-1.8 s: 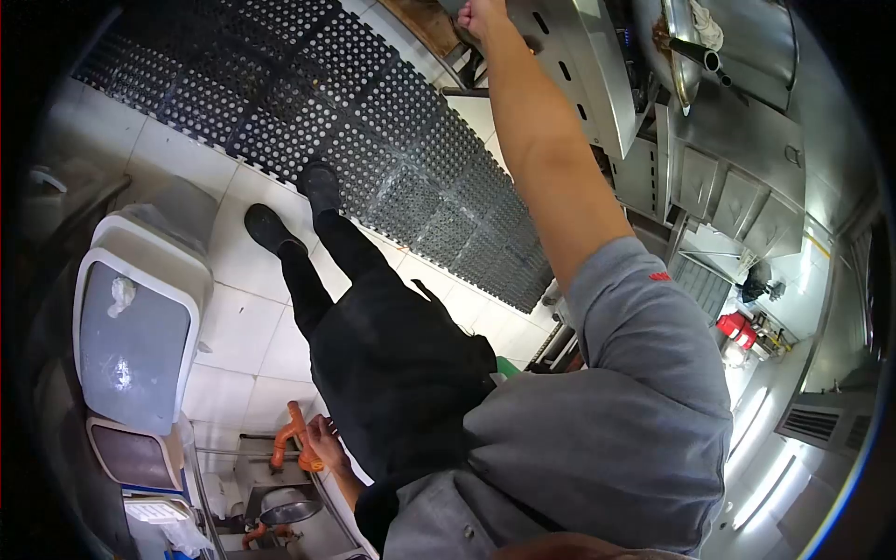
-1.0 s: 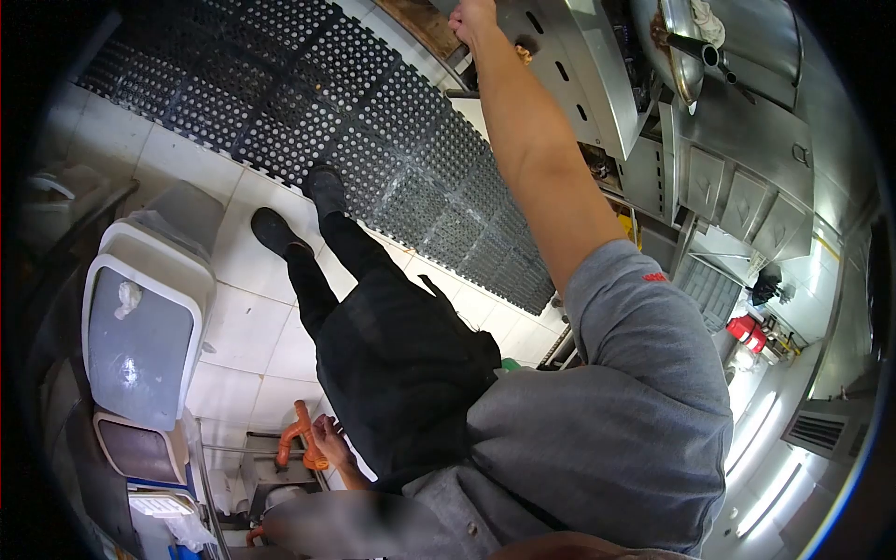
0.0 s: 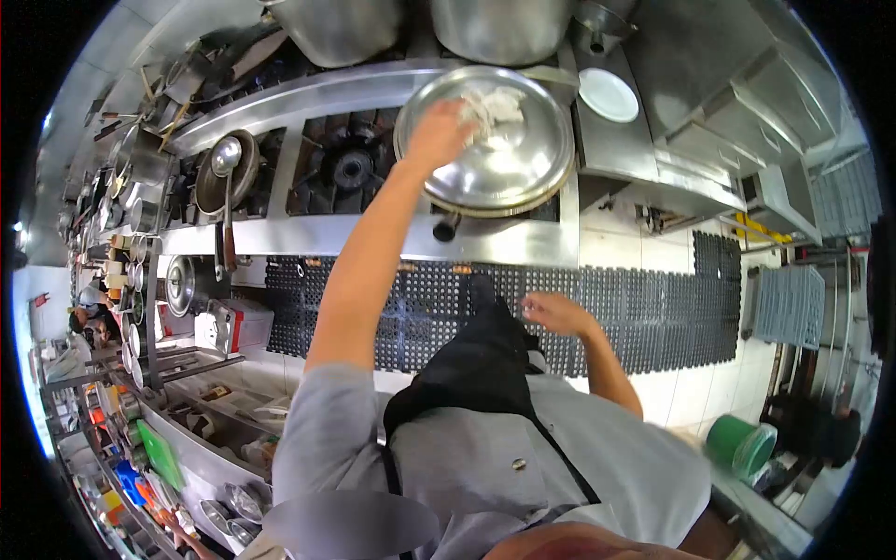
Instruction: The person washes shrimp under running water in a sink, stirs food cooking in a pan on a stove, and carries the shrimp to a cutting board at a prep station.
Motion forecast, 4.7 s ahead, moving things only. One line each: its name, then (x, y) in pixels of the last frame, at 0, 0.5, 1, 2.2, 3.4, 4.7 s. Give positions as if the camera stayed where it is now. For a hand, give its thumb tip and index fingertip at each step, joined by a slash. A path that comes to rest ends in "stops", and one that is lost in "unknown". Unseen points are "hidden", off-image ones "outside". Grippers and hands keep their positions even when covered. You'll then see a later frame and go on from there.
steel pan lid with cloth on handle: (484, 137) (443, 123) (324, 144) (327, 171) stops
large frying pan of meat: (493, 210) (493, 210) (493, 210) (493, 210) (481, 144) (478, 147)
long metal spatula: (557, 77) (557, 77) (557, 77) (589, 111) (527, 98) (535, 175)
left hand: (467, 130)/(458, 113) (433, 96)/(415, 95) (305, 129)/(291, 134) (383, 208)/(375, 200) (440, 234)/(422, 217) (458, 236)/(440, 221)
right hand: (525, 315)/(526, 309) (556, 289)/(556, 290) (626, 100)/(633, 106) (620, 160)/(625, 163) (581, 113)/(591, 109) (599, 208)/(609, 196)

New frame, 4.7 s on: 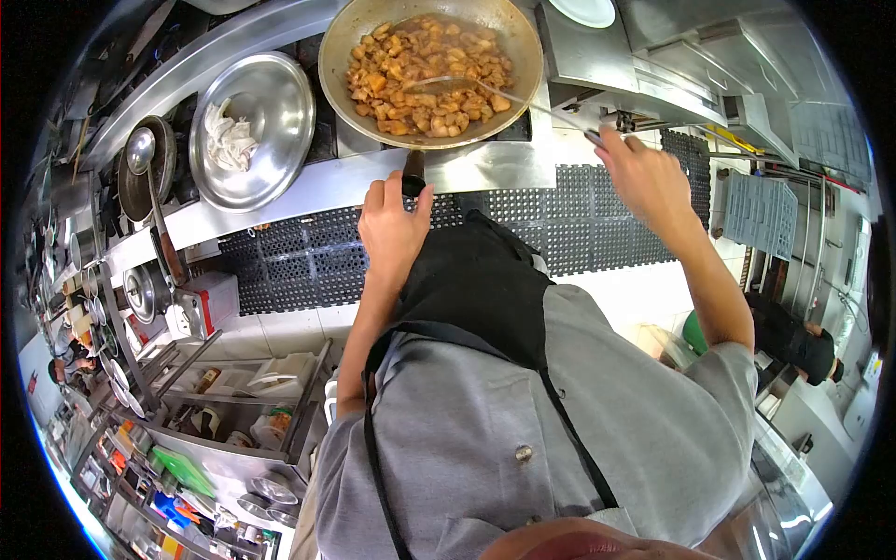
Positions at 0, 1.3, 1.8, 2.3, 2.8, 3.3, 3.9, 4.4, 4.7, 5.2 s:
long metal spatula: (507, 97) (473, 35) (512, 56) (518, 23) (507, 75) (510, 74) (513, 79) outside (441, 16) (483, 34)
left hand: (426, 188)/(401, 174) (417, 187)/(393, 171) (420, 188)/(392, 172) (419, 187)/(393, 171) (413, 186)/(389, 168) (414, 185)/(389, 169) (415, 182)/(392, 167) (394, 181)/(369, 163) (401, 180)/(375, 163) (426, 185)/(400, 169)
right hand: (601, 153)/(611, 139) (512, 37)/(509, 36) (591, 86)/(595, 72) (568, 55)/(574, 52) (542, 104)/(547, 106) (586, 122)/(593, 108) (589, 105)/(579, 89) outside outside (568, 24)/(561, 13)

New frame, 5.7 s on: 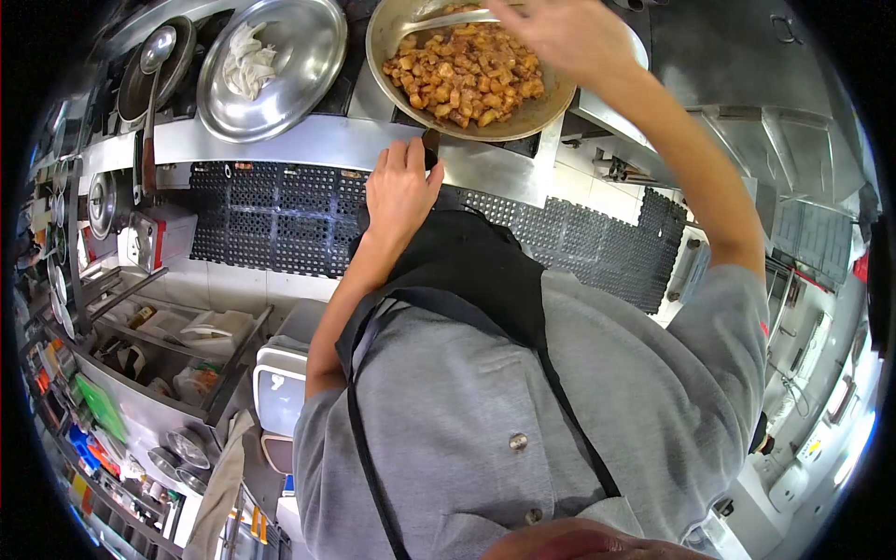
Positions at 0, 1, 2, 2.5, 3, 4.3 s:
long metal spatula: (455, 18) (555, 138) (537, 16) (545, 47) (579, 107) (566, 41)
right hand: (525, 43)/(514, 6) (623, 193)/(618, 162) (571, 27)/(574, 25) (604, 70)/(606, 65) (643, 138)/(645, 128) (609, 71)/(605, 56)

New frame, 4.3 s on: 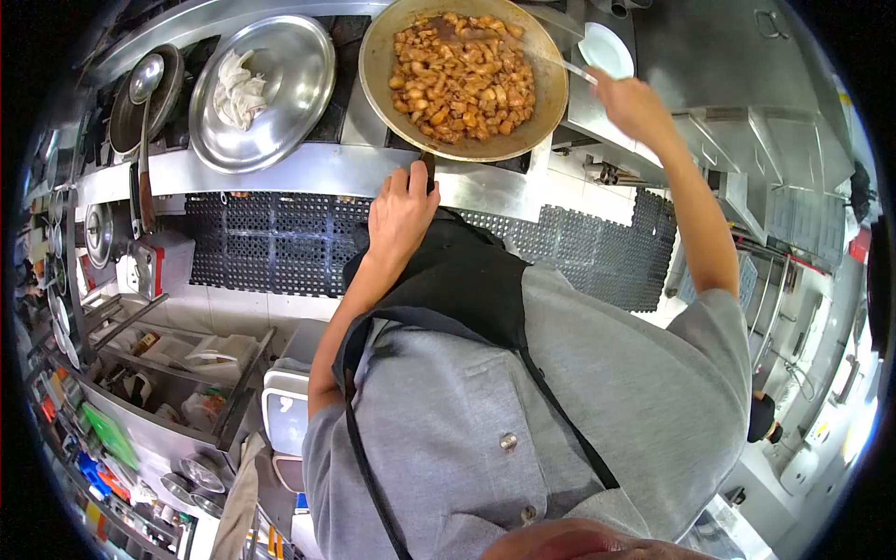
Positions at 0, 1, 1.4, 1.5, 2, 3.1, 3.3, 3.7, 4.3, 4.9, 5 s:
long metal spatula: (553, 60) (505, 40) (510, 58) (518, 71) (529, 159) (556, 116) (542, 114) (532, 77) (490, 53) (512, 103) (539, 111)
left hand: (434, 186)/(420, 168) (437, 188)/(425, 163) (436, 191)/(422, 168) (436, 191)/(423, 168) (436, 192)/(426, 167) (268, 70)/(252, 63) (256, 73)/(235, 66) (253, 79)/(229, 73) (252, 83)/(223, 86) stops
right hand: (596, 88)/(591, 72) (546, 52)/(550, 59) (565, 75)/(576, 74) (584, 96)/(596, 91) (577, 198)/(593, 195) (579, 136)/(591, 140) (567, 165)/(578, 168) (546, 101)/(556, 104) (541, 93)/(542, 77) (578, 173)/(573, 147) (577, 188)/(580, 170)

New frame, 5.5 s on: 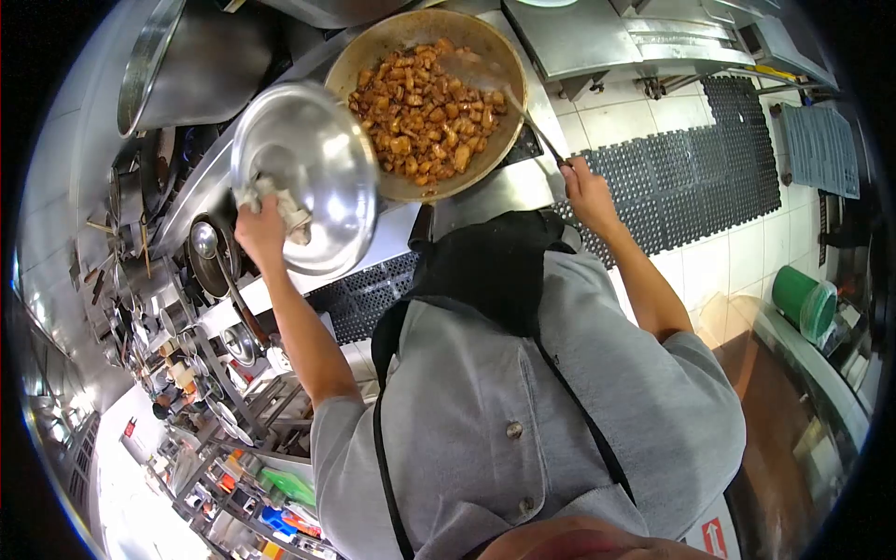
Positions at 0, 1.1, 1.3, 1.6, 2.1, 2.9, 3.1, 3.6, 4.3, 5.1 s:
steel pan lid with cloth on handle: (304, 178) (412, 111) (412, 111) (412, 111) (412, 111) (412, 111) (412, 111) hidden hidden hidden
long metal spatula: (510, 98) outside outside outside hidden hidden hidden hidden hidden hidden
steel bowl of shrimp: (371, 495) (371, 495) (371, 495) (371, 495) (371, 495) (370, 489) (397, 498) (477, 553) (385, 545) (344, 521)
left hand: (271, 192)/(259, 205) (351, 339)/(365, 342) (486, 360)/(490, 365) (544, 365)/(547, 364) (540, 446)/(542, 444) (573, 474)/(577, 471) (537, 511)/(541, 509) (452, 526)/(453, 524) (432, 524)/(435, 523) (401, 528)/(403, 527)
right hand: (564, 169)/(567, 166) outside outside (405, 231)/(388, 223) (483, 469)/(475, 468) (371, 485)/(368, 481) (411, 495)/(407, 487) (488, 559)/(485, 556) (393, 549)/(392, 550) (333, 533)/(325, 531)

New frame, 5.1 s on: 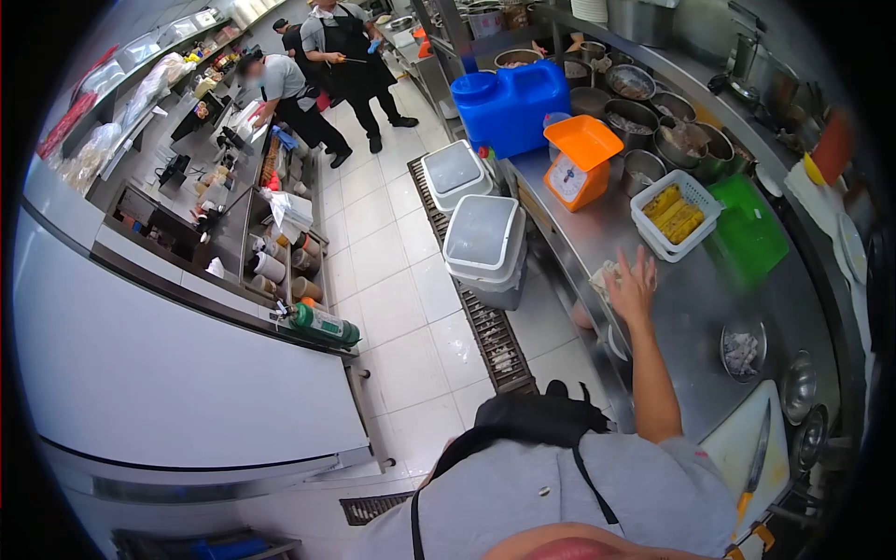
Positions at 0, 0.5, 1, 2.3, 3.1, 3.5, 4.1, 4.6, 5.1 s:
white wiping cloth: (610, 277) (676, 364) (753, 439) (636, 432) (700, 550) (654, 524) (703, 388) stops
left hand: (467, 436)/(461, 438) (433, 388)/(431, 388) (444, 389)/(442, 388) (465, 508)/(463, 507) (487, 499)/(480, 495) outside (537, 481)/(531, 477) (516, 433)/(508, 436) (691, 423)/(702, 413)
right hand: (612, 274)/(625, 251) (671, 359)/(690, 344) (755, 444)/(768, 444) (652, 472)/(664, 458) (700, 559)/(715, 555) (654, 549)/(653, 537) (758, 512)/(759, 490) (616, 487)/(613, 477) (598, 518)/(601, 509)

